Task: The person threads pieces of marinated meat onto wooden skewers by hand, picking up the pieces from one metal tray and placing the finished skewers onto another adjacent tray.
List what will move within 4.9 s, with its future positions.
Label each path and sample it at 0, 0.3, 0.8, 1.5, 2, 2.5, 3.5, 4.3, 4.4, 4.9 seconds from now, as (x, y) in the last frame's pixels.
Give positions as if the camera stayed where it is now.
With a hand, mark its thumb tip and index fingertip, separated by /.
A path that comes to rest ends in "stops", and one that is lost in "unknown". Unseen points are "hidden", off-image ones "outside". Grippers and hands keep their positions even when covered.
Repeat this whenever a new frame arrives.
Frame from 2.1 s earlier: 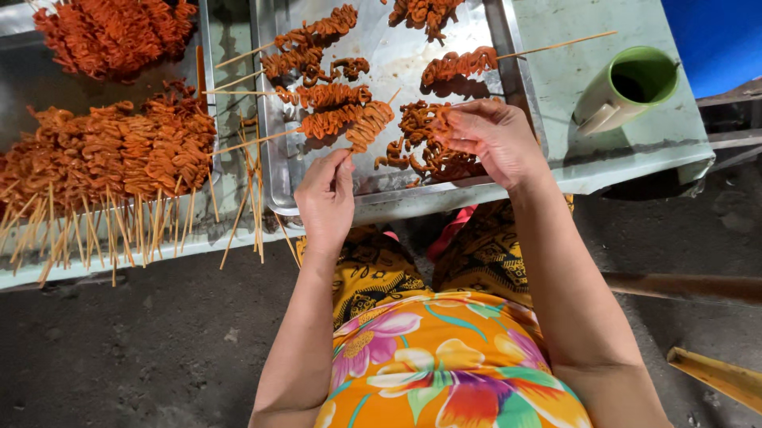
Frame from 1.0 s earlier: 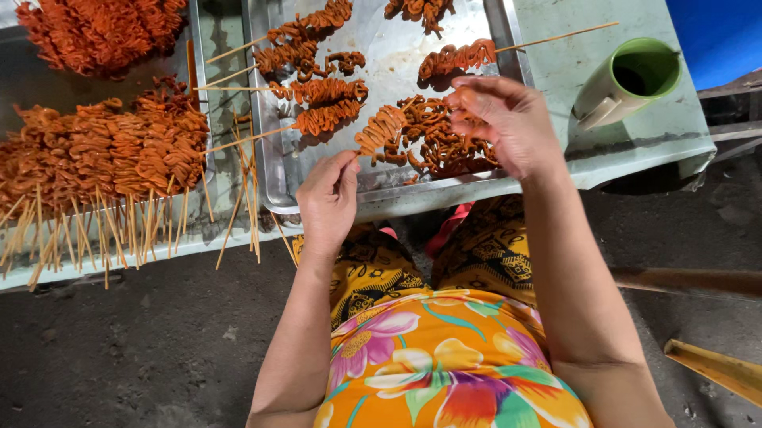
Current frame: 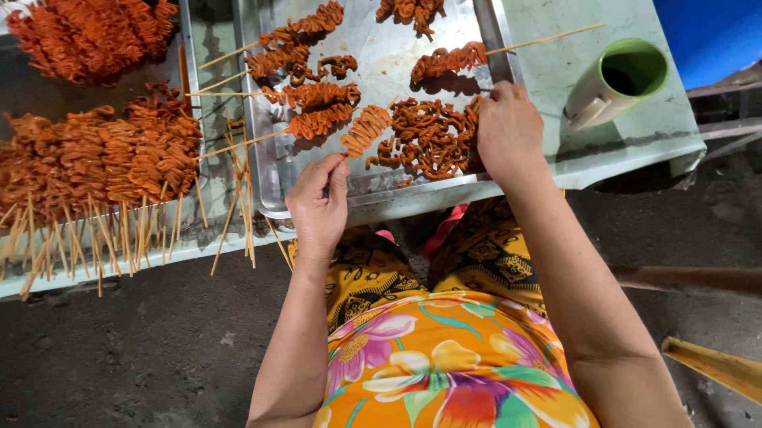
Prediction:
skewer of orange marinated meat: (366, 130) (368, 131) (368, 132) (368, 133) (367, 134) (374, 137) (391, 148) (394, 152) (393, 151) (384, 142)
strip of orange marinated meat: hidden hidden hidden (471, 123) (448, 119) (453, 108) (436, 116) (429, 125) (425, 128) (417, 126)
left hand: (343, 163)/(339, 156) (344, 164)/(341, 157) (346, 164)/(343, 159) (345, 165)/(342, 158) (346, 165)/(341, 158) (349, 166)/(347, 159) (362, 184)/(359, 173) (359, 192)/(359, 176) (357, 186)/(356, 172) (355, 183)/(349, 171)
right hand: (490, 116)/(489, 114) (481, 115)/(479, 109) (482, 110)/(480, 106) (479, 122)/(480, 115) (463, 113)/(458, 102) (464, 113)/(463, 91) (454, 106)/(450, 94) (446, 118)/(442, 110) (444, 120)/(441, 114) (439, 143)/(433, 117)

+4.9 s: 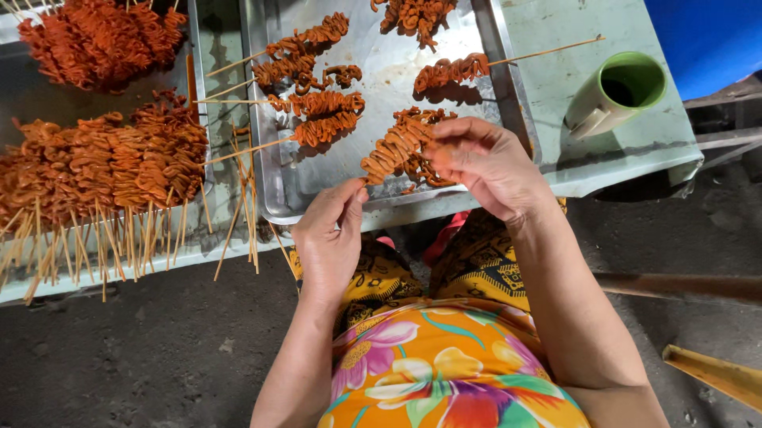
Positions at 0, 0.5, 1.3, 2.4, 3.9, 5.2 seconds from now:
skewer of orange marinated meat: (392, 152) (403, 155) (404, 159) (405, 150) (365, 132) (408, 147)
strip of orange marinated meat: (424, 138) (433, 133) (433, 136) (426, 131) (380, 116) hidden
strip of orange marinated meat: hidden hidden hidden hidden (436, 137) (447, 125)
left hand: (362, 192)/(356, 180) (370, 196)/(367, 186) (370, 201)/(368, 189) (373, 191)/(371, 180) (344, 167)/(340, 159) (371, 184)/(369, 174)
right hand: (446, 155)/(439, 129) (462, 123)/(441, 111) (457, 126)/(456, 117) (505, 104)/(495, 99) (444, 139)/(438, 124) (464, 112)/(456, 103)

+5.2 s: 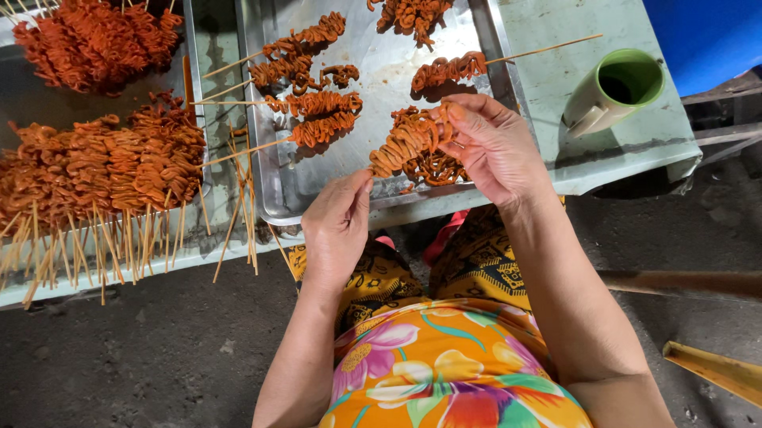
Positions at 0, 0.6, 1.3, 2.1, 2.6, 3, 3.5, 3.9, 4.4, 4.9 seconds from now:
skewer of orange marinated meat: (405, 144) (403, 149) (392, 133) (402, 143) (408, 150) stops
strip of orange marinated meat: (444, 121) (436, 127) (427, 112) (444, 118) (444, 127) (447, 127) (445, 125) (439, 130) (445, 120) (444, 119)
left hand: (367, 182)/(366, 172) (364, 189)/(366, 175) (361, 178)/(358, 168) (363, 185)/(361, 175) (370, 191)/(367, 178) (364, 200)/(369, 175) stops
right hand: (460, 109)/(453, 99) (450, 123)/(446, 112) (454, 119)/(448, 113) (465, 117)/(461, 102) (467, 121)/(458, 111) (466, 121)/(460, 102) (468, 119)/(457, 106) (443, 134)/(442, 107) (463, 116)/(462, 106) (464, 115)/(463, 104)

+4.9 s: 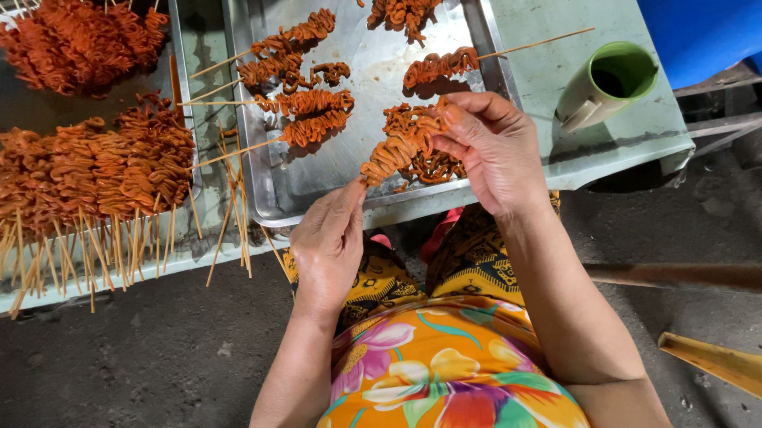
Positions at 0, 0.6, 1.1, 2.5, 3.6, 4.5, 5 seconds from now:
skewer of orange marinated meat: (395, 153) (392, 153) (397, 148) (420, 130) (375, 119) (389, 127) (249, 147)
left hand: (359, 198)/(357, 181) (354, 197)/(352, 183) (369, 190)/(365, 177) (378, 188)/(376, 177) (339, 172)/(346, 165) (343, 180)/(349, 173) (195, 205)/(187, 194)
right hand: (456, 114)/(454, 103) (447, 121)/(446, 108) (450, 120)/(449, 108) (402, 163)/(400, 132) (431, 152)/(426, 135) (413, 124)/(422, 115) (425, 135)/(420, 122)

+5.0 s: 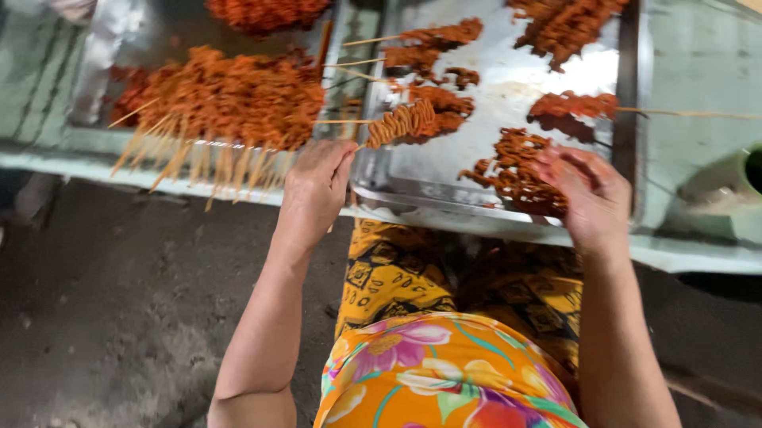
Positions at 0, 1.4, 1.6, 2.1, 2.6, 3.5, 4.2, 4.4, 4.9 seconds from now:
skewer of orange marinated meat: (400, 124) (192, 89) stops
skewer of orange marinated meat: (411, 57) (411, 57) (411, 57) (411, 57) (411, 57) (411, 57) (441, 133) (425, 191) (427, 190)
left hand: (351, 155)/(350, 144) (357, 173)/(360, 167) (422, 181)/(416, 180) (421, 176)/(417, 175) (396, 117)/(397, 115) (374, 40)/(375, 33) (394, 126)/(398, 120) (389, 160)/(385, 157) (391, 123)/(393, 99)
right hand: (557, 166)/(556, 152) (536, 177)/(532, 166) (532, 180)/(531, 167) (525, 181)/(523, 171) (525, 182)/(524, 171) (534, 186)/(532, 174) stops

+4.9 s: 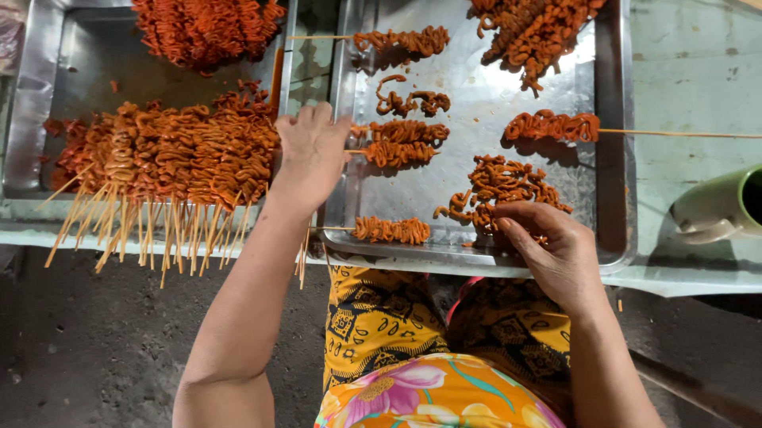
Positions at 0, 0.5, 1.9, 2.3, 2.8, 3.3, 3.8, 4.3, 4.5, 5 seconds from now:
skewer of orange marinated meat: (392, 231) (392, 231) (395, 209) (475, 144) (502, 161) (503, 167) (492, 173) (498, 81) (505, 68) (513, 94)
pair of marinated meat skewers: (402, 143) (414, 69) (399, 86) stops
left hand: (348, 155)/(347, 129) (343, 82)/(351, 78) (353, 227)/(354, 219) (430, 186)/(431, 178) (451, 197)/(452, 188) (452, 198)/(455, 191) (449, 198)/(452, 191) (468, 145)/(473, 140) (486, 129)/(490, 120) (492, 153)/(495, 146)
right hand: (505, 225)/(499, 212) (505, 226)/(500, 213) (508, 219)/(502, 204) (502, 185)/(492, 172) (503, 175)/(499, 161) (513, 174)/(513, 159) (542, 161)/(528, 145) (565, 164)/(556, 139) (565, 180)/(590, 147) (324, 258)/(300, 246)

